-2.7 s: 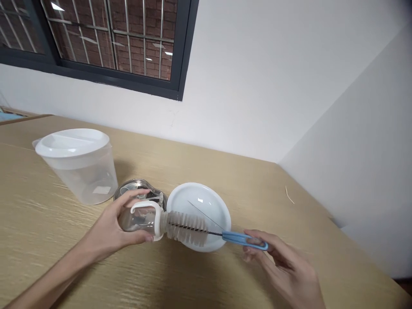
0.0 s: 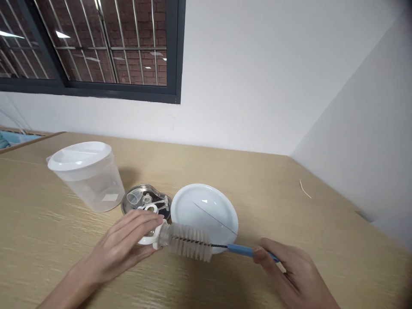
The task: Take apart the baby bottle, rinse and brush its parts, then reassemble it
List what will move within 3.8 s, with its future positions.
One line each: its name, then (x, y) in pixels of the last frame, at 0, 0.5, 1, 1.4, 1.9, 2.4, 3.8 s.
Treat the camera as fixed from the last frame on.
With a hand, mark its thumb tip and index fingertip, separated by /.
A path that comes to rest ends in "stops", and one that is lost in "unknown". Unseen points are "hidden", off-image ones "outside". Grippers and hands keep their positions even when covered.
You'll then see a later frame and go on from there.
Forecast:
clear baby bottle with white handles: (151, 233) (143, 230) stops
bottle brush with blue handle: (220, 246) (208, 235) (209, 231) (214, 238) (211, 232) (209, 230) (213, 234)
left hand: (154, 241)/(162, 221) (149, 237)/(156, 214) (148, 238)/(158, 217) (152, 239)/(161, 219) (152, 239)/(158, 216) stops
right hand: (254, 247)/(261, 268) (254, 247)/(247, 232) (250, 240)/(249, 221) (255, 239)/(261, 260) (255, 242)/(252, 231) (251, 242)/(249, 229) (253, 241)/(250, 237)

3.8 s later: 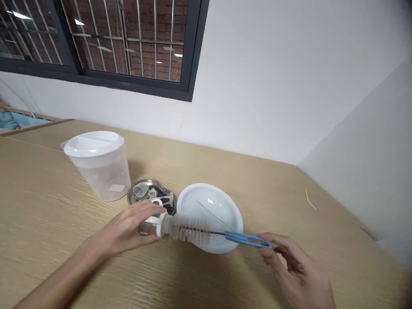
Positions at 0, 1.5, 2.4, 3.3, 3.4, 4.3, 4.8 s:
right hand: (260, 245)/(257, 240) (256, 244)/(259, 229) (252, 244)/(249, 231) (257, 245)/(258, 232) (259, 246)/(260, 234) (263, 250)/(261, 240) (257, 246)/(258, 230)

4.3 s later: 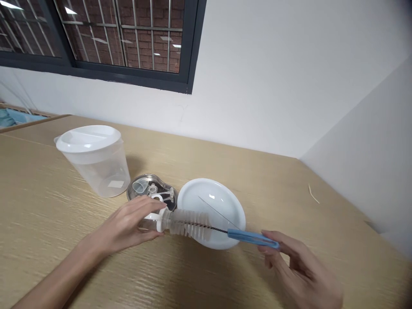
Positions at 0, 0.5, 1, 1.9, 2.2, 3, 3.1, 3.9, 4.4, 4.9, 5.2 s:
right hand: (268, 246)/(266, 235) (261, 242)/(263, 225) (265, 243)/(261, 242) (269, 244)/(263, 247) (261, 243)/(263, 232) (259, 242)/(260, 235) (263, 242)/(261, 236) (260, 241)/(260, 245) (262, 244)/(257, 236) (261, 244)/(258, 230) (273, 244)/(273, 263)

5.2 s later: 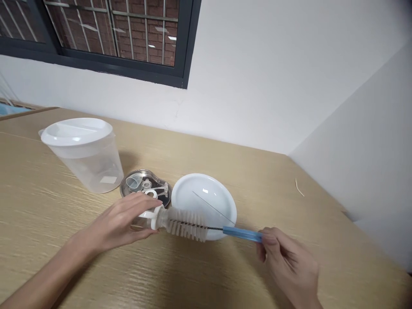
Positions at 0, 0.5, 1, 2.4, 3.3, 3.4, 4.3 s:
bottle brush with blue handle: (215, 228) (209, 221) (207, 220) (212, 226) (210, 225) (208, 223) (212, 225)
right hand: (260, 233)/(260, 251) (250, 231)/(246, 226) (246, 231)/(245, 222) (250, 237)/(246, 233) (254, 237)/(251, 230) (251, 236)/(247, 228) (251, 236)/(246, 236)

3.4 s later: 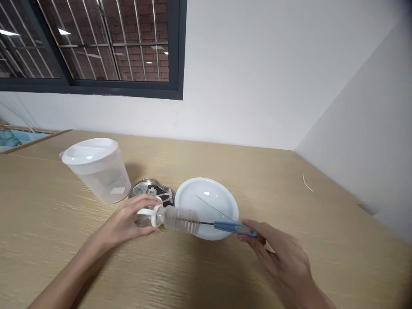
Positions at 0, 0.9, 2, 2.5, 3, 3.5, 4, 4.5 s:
clear baby bottle with white handles: (149, 216) (151, 216) (153, 213) (151, 211) (152, 214) (150, 212) (150, 217) (157, 227)
bottle brush with blue handle: (208, 223) (211, 224) (214, 225) (212, 223) (210, 218) (217, 218) (262, 182) (245, 197)
left hand: (156, 226)/(161, 204) (157, 224)/(164, 206) (156, 221)/(163, 204) (156, 220)/(161, 203) (156, 221)/(161, 201) (155, 218)/(160, 201) (158, 234)/(156, 205) (163, 247)/(162, 211)
right hand: (248, 233)/(243, 224) (248, 232)/(244, 233) (247, 229)/(245, 236) (248, 228)/(246, 235) (247, 227)/(243, 221) (254, 220)/(254, 237) (300, 199)/(293, 212) (264, 206)/(267, 220)

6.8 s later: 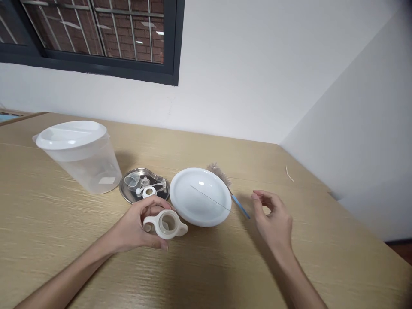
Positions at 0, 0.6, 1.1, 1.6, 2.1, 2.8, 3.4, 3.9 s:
left hand: (168, 249)/(168, 211) (167, 261)/(174, 213) (168, 254)/(171, 207) (169, 246)/(171, 207) (171, 243)/(172, 207) (171, 241)/(173, 208) (170, 238)/(174, 207) (164, 225)/(166, 199)
right hand: (254, 195)/(254, 194) (253, 196)/(253, 195) (253, 195)/(253, 194) (253, 196)/(253, 194) (253, 196)/(257, 191) (254, 196)/(258, 191) (255, 199)/(266, 193) (256, 200)/(268, 193)

